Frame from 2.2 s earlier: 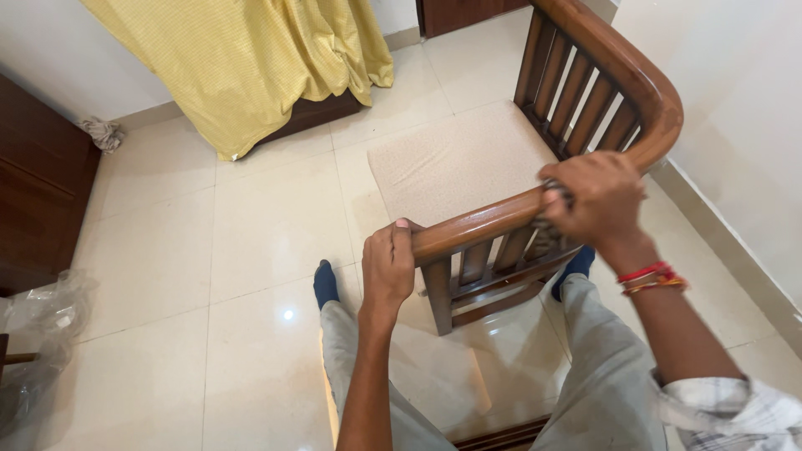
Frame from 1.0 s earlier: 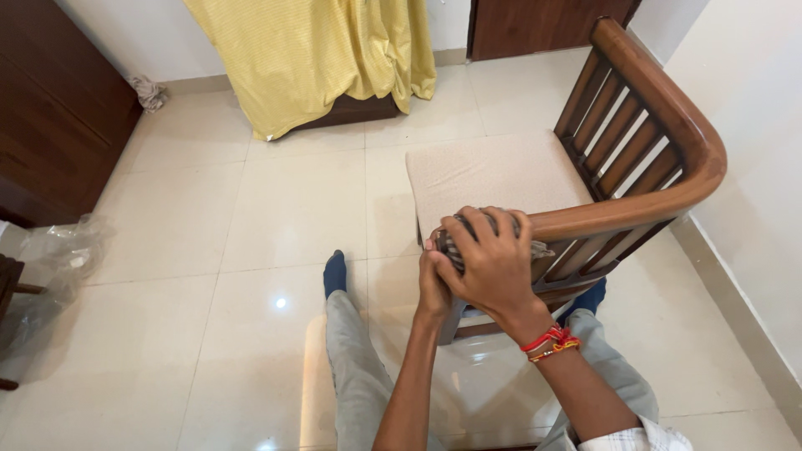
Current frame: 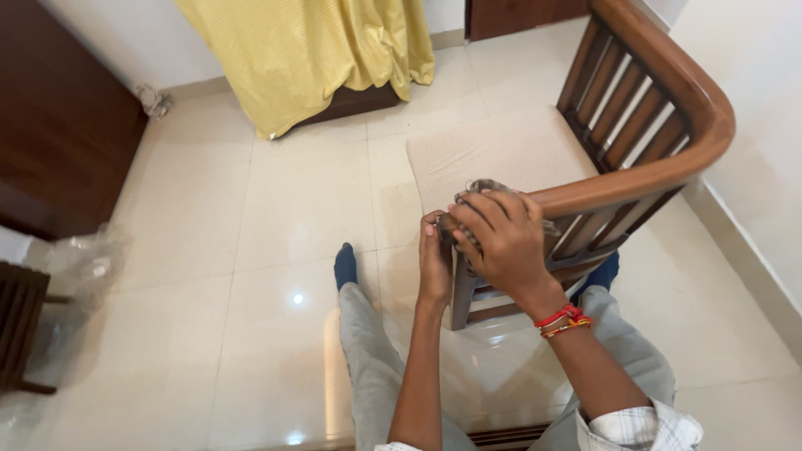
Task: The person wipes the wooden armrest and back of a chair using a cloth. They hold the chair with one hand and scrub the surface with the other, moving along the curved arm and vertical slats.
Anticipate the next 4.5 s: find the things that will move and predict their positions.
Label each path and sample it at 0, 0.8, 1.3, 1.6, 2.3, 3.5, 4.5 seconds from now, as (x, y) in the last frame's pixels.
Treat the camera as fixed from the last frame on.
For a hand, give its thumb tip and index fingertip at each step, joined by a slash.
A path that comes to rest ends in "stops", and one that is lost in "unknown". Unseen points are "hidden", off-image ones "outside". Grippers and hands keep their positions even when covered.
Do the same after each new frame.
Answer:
dark checked cloth: (482, 213) (553, 253) (593, 276) (566, 244) (583, 263) (589, 264) (507, 306)
left hand: (425, 227)/(448, 215) (420, 234)/(441, 219) (464, 208)/(472, 211) (537, 222)/(530, 225) (532, 207)/(507, 228) stops
right hand: (454, 229)/(453, 207) (491, 352)/(473, 321) (618, 280)/(646, 255) (518, 261)/(528, 237) (560, 294)/(580, 259) (568, 282)/(603, 251) (524, 298)/(550, 270)

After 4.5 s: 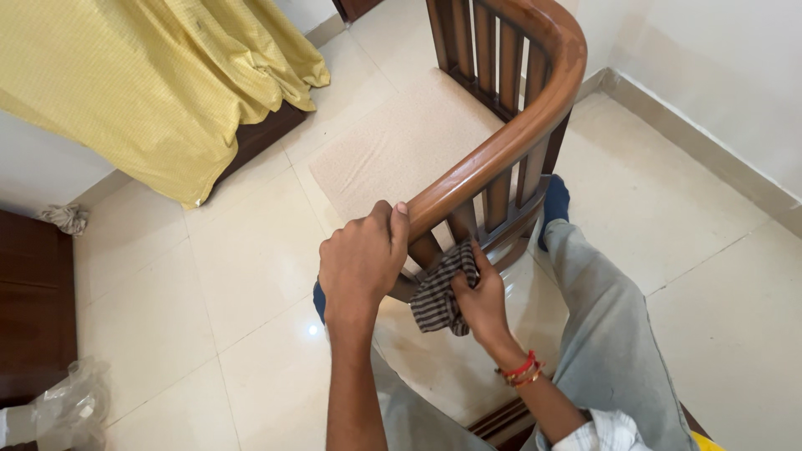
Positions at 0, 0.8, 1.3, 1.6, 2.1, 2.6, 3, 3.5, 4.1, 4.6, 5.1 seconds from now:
dark checked cloth: (444, 291) (459, 244) (469, 257) (466, 225) (439, 275) (424, 292) (422, 299) (399, 323) (473, 281) (461, 271) (473, 268)
right hand: (454, 278)/(471, 238) (450, 267)/(471, 222) (464, 272)/(479, 228) (451, 257)/(462, 219) (442, 285)/(461, 241) (422, 312)/(419, 275) (403, 323)/(388, 304) (390, 324)/(387, 303) (481, 277)/(484, 258) (449, 271)/(460, 257) (483, 263)/(501, 235)

